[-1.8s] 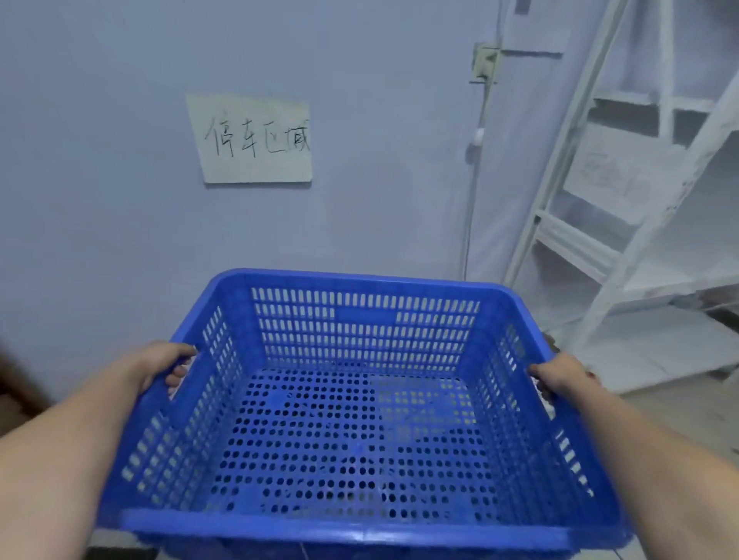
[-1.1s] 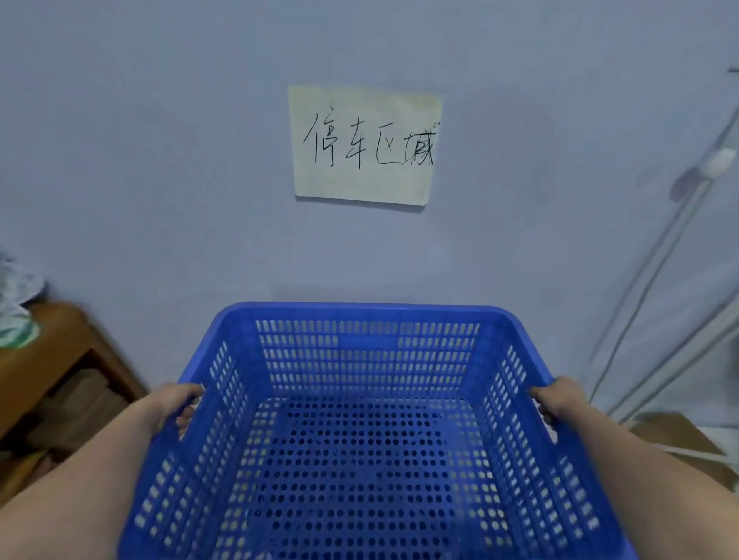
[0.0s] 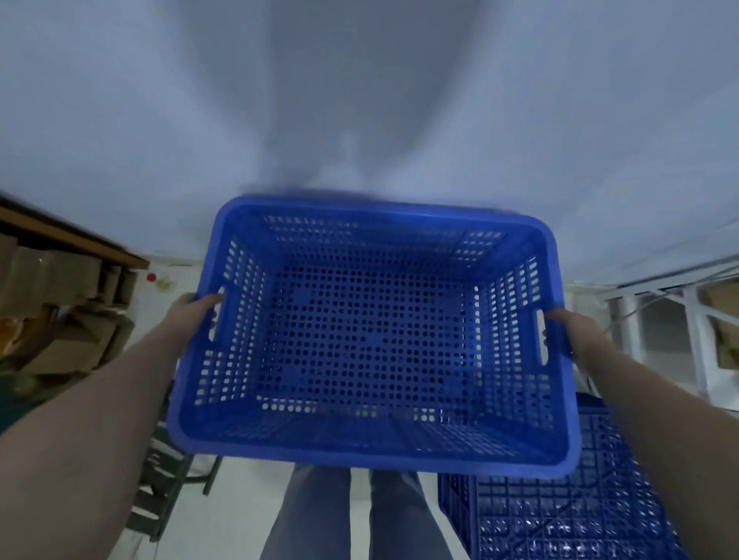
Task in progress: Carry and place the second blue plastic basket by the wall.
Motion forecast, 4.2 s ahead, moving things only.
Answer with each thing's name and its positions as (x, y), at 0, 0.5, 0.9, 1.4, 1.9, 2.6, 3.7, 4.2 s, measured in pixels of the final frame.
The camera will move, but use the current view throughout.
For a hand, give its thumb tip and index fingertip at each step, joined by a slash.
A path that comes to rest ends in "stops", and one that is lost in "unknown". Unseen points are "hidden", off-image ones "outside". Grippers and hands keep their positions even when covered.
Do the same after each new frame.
blue perforated plastic basket: (374, 337) (372, 322) (376, 324) (376, 331) (373, 329) (365, 319) (586, 470) (586, 470)
left hand: (223, 296)/(212, 304) (232, 282)/(215, 282) (236, 283)/(214, 276) (234, 300)/(212, 289) (233, 286)/(220, 277) (240, 306)/(210, 289) outside unknown
right hand: (544, 314)/(547, 325) (522, 303)/(523, 311) (525, 309)/(528, 313) (510, 321)/(529, 313) (519, 320)/(529, 311) (512, 322)/(531, 315) outside unknown

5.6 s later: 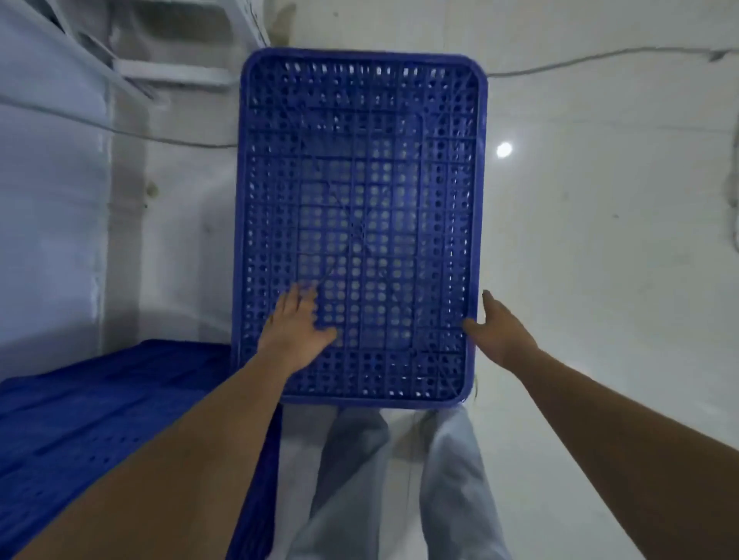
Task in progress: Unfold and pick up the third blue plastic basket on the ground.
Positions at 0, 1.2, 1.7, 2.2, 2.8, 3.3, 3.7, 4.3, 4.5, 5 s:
dark blue perforated plastic basket: (359, 231) (414, 210) (513, 206) (487, 226) (484, 230) (483, 227) (463, 240) (485, 230) (504, 222) (470, 228)
left hand: (336, 326)/(310, 280) (365, 259)/(345, 260) (446, 205)/(424, 221) (393, 215)/(387, 210) (403, 232)/(360, 200) (416, 254)/(370, 215) (388, 247)/(347, 224) (446, 195)/(402, 168) (543, 189)/(466, 167) (380, 207)/(381, 191)
right hand: (463, 314)/(485, 287) (526, 237)/(539, 254) (478, 236)/(507, 259) (383, 261)/(383, 253) (589, 184)/(605, 156) (564, 229)/(561, 249) (548, 256)/(547, 263) (522, 238)/(545, 268) (460, 258)/(468, 277) (359, 269)/(367, 262)

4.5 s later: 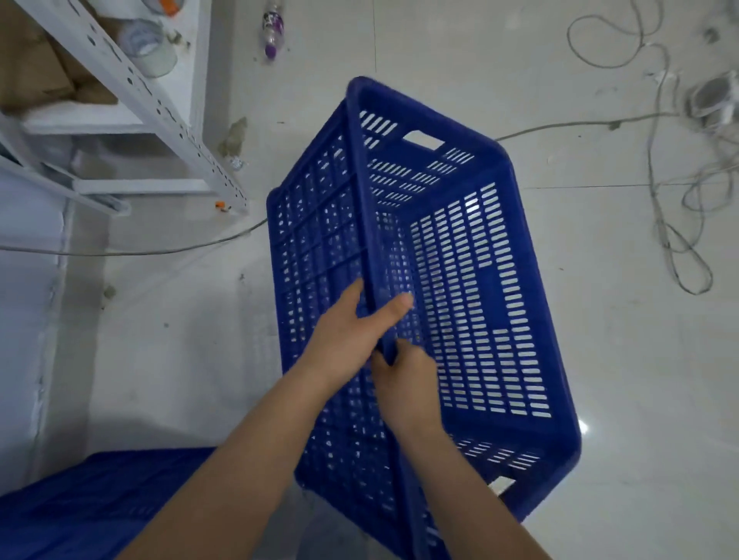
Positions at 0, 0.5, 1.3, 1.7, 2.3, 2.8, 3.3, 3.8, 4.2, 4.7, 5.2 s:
dark blue perforated plastic basket: (416, 312) (399, 313) (418, 307) (416, 308) (404, 300) (394, 303) (387, 338) (390, 338) (389, 338) (387, 390) (368, 521)
left hand: (418, 293)/(368, 268) (303, 306)/(305, 291) (320, 291)/(317, 232) (301, 295)/(302, 260) (294, 343)/(285, 319) (326, 410)/(305, 394) (346, 470)/(326, 459) (255, 346)/(231, 333) (247, 339)/(214, 341) (197, 360)/(191, 377) unknown
right hand: (377, 352)/(382, 373) (283, 372)/(295, 361) (315, 383)/(330, 340) (317, 389)/(329, 344) (378, 417)/(362, 371) (438, 432)/(400, 397) (459, 460)/(417, 436) (529, 344)/(532, 332) (540, 338)/(564, 328) (585, 358)/(604, 375) outside

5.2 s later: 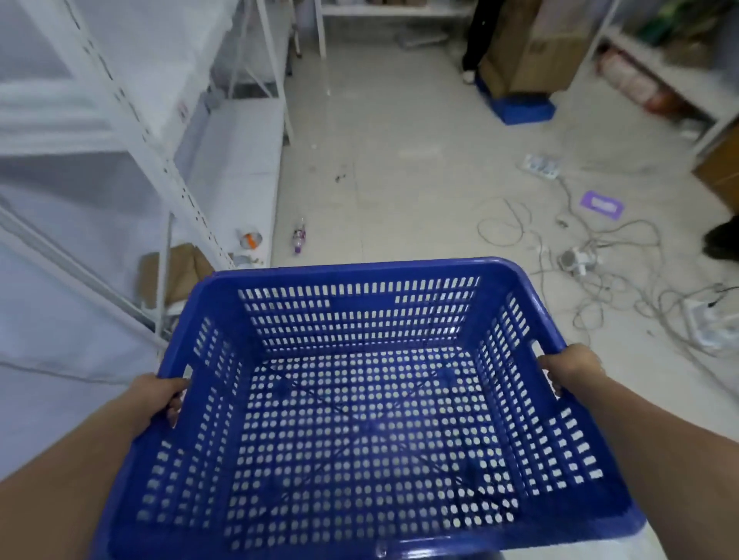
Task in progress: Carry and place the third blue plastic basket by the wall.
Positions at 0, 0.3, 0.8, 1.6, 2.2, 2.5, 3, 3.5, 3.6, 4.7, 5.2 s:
dark blue perforated plastic basket: (369, 416) (347, 373) (242, 362) hidden hidden hidden hidden hidden hidden hidden hidden
left hand: (187, 385)/(176, 395) (59, 347)/(36, 368) unknown
right hand: (542, 367)/(551, 379) (570, 284)/(583, 295) (478, 133)/(490, 148) unknown

